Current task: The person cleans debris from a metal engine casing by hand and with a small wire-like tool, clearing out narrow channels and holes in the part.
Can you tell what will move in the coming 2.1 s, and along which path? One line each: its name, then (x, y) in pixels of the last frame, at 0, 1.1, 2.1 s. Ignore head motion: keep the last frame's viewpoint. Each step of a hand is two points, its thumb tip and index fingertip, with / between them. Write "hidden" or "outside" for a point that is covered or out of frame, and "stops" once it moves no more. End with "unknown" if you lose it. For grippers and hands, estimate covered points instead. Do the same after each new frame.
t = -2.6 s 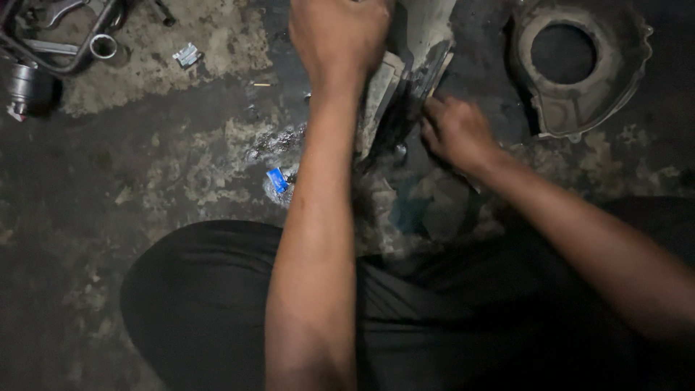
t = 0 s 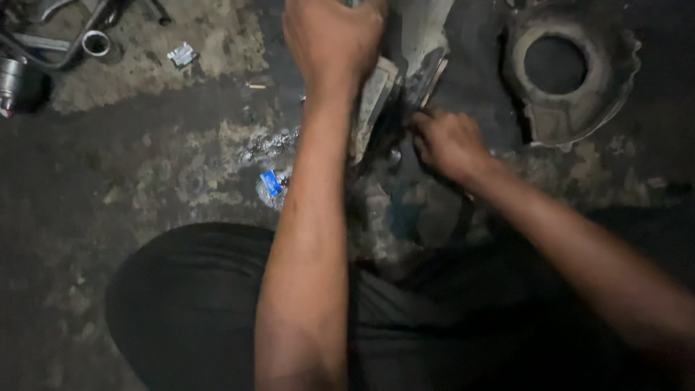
right hand: (420, 133)/(416, 115) (420, 133)/(419, 110) (427, 124)/(428, 105)

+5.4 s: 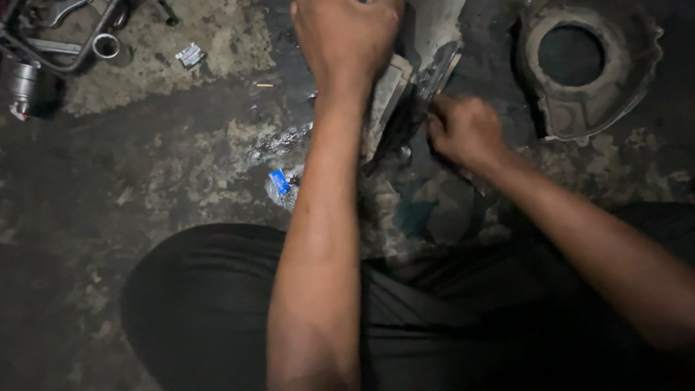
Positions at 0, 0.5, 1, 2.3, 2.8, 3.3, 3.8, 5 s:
large gray engine casing: (409, 50) (408, 50) (408, 53) outside (414, 40) (418, 49) stops
small wire-like tool: (428, 114) (427, 118) (425, 117) (563, 26) (542, 23) (470, 115) (463, 120) (463, 118)
left hand: outside outside outside outside (382, 14)/outside stops
right hand: (433, 123)/(434, 105) (430, 123)/(432, 108) (428, 125)/(428, 109) (560, 22)/(569, 23) (541, 31)/(552, 23) (481, 114)/(475, 107) (477, 126)/(465, 111) (477, 128)/(473, 114)

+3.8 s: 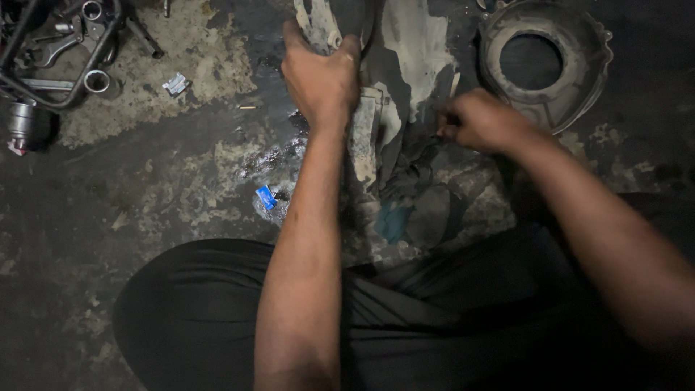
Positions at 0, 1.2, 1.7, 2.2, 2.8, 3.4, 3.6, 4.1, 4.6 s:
left hand: (349, 42)/(287, 20) (354, 42)/(292, 13) (354, 41)/(292, 15) (352, 41)/(291, 16) (316, 83)/(301, 80) (329, 85)/(312, 88) (334, 82)/(306, 87) stops
right hand: (454, 136)/(442, 122) (453, 138)/(449, 125) (457, 140)/(439, 118) (453, 137)/(438, 123) (450, 122)/(452, 111) (442, 140)/(433, 120) (443, 132)/(435, 119) (443, 138)/(440, 119) (441, 136)/(434, 124)

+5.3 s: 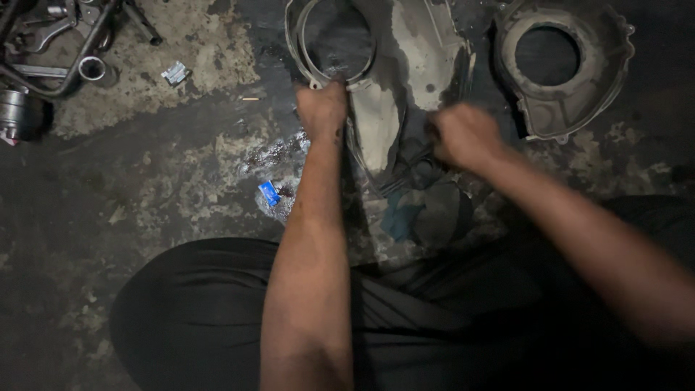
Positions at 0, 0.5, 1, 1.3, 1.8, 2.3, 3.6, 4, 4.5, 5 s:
large gray engine casing: (386, 67) (384, 64) (395, 57) (395, 55) (398, 56) (393, 53) (386, 47) (393, 36) stops
small wire-like tool: hidden hidden (475, 76) (463, 101) (447, 136) hidden (455, 115) hidden hidden hidden
left hand: (338, 77)/(302, 80) (338, 74)/(307, 77) (335, 66)/(316, 54) (337, 62)/(315, 52) (337, 58)/(320, 51) (337, 58)/(316, 48) (338, 42)/(285, 18) (344, 29)/outside (350, 26)/outside (348, 24)/outside
right hand: (443, 146)/(438, 132) (443, 139)/(435, 118) (472, 84)/(476, 61) (467, 117)/(471, 101) (457, 131)/(448, 114) (459, 131)/(452, 112) (463, 114)/(462, 101) (482, 95)/(469, 63) (469, 102)/(459, 72) (464, 87)/(461, 70)

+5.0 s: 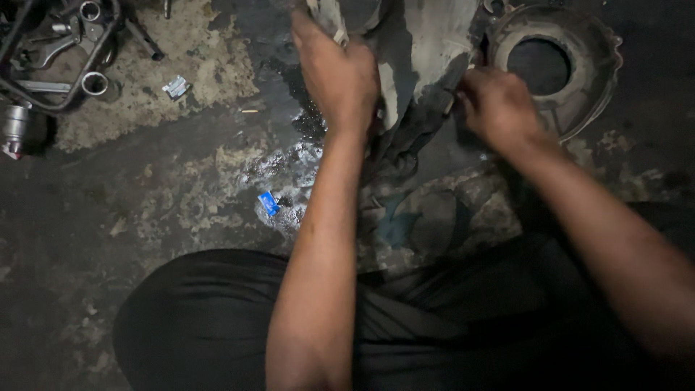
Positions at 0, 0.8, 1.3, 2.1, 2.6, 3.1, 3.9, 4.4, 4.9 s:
large gray engine casing: (397, 49) (401, 51) (402, 49) (399, 54) (400, 53) (395, 59) stops
left hand: (351, 38)/(296, 3) (357, 33)/outside (356, 36)/outside (350, 39)/(299, 5) (346, 41)/(297, 4) (344, 33)/(321, 17) (342, 43)/(314, 14) (340, 40)/(313, 15) (336, 39)/(307, 10)
right hand: (463, 99)/(460, 82) (461, 97)/(459, 80) (460, 133)/(445, 109) (448, 131)/(450, 128) (453, 126)/(458, 118) (443, 124)/(440, 107) (442, 128)/(436, 110) (436, 132)/(434, 116) (441, 136)/(443, 123)

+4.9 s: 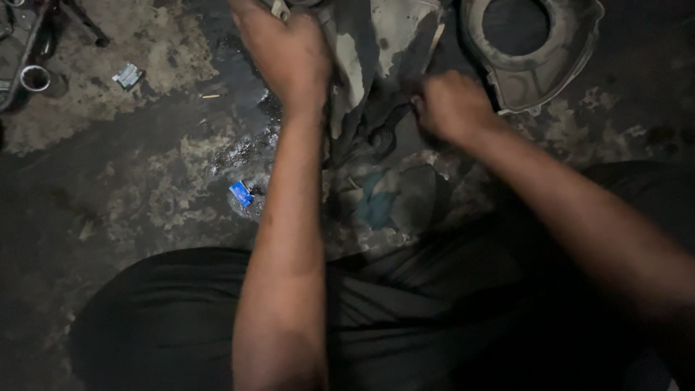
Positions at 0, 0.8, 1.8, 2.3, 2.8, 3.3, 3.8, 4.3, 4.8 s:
large gray engine casing: (362, 33) (353, 5) (358, 22) (361, 16) (361, 14) (341, 22) (340, 50) stops
small wire-like tool: hidden hidden hidden (385, 122) (422, 91) (415, 112) (420, 117) hidden hidden
left hand: (294, 12)/outside (297, 10)/outside (296, 21)/outside (299, 16)/outside (301, 14)/outside (275, 32)/(218, 9) (284, 63)/(262, 59) (283, 63)/(263, 59) (285, 62)/(268, 55)
right hand: (421, 112)/(422, 98) (413, 104)/(426, 100) (404, 113)/(419, 108) (391, 120)/(401, 118) (424, 93)/(426, 86) (417, 116)/(420, 104) (428, 119)/(422, 110) (438, 112)/(445, 103) (418, 121)/(429, 115)

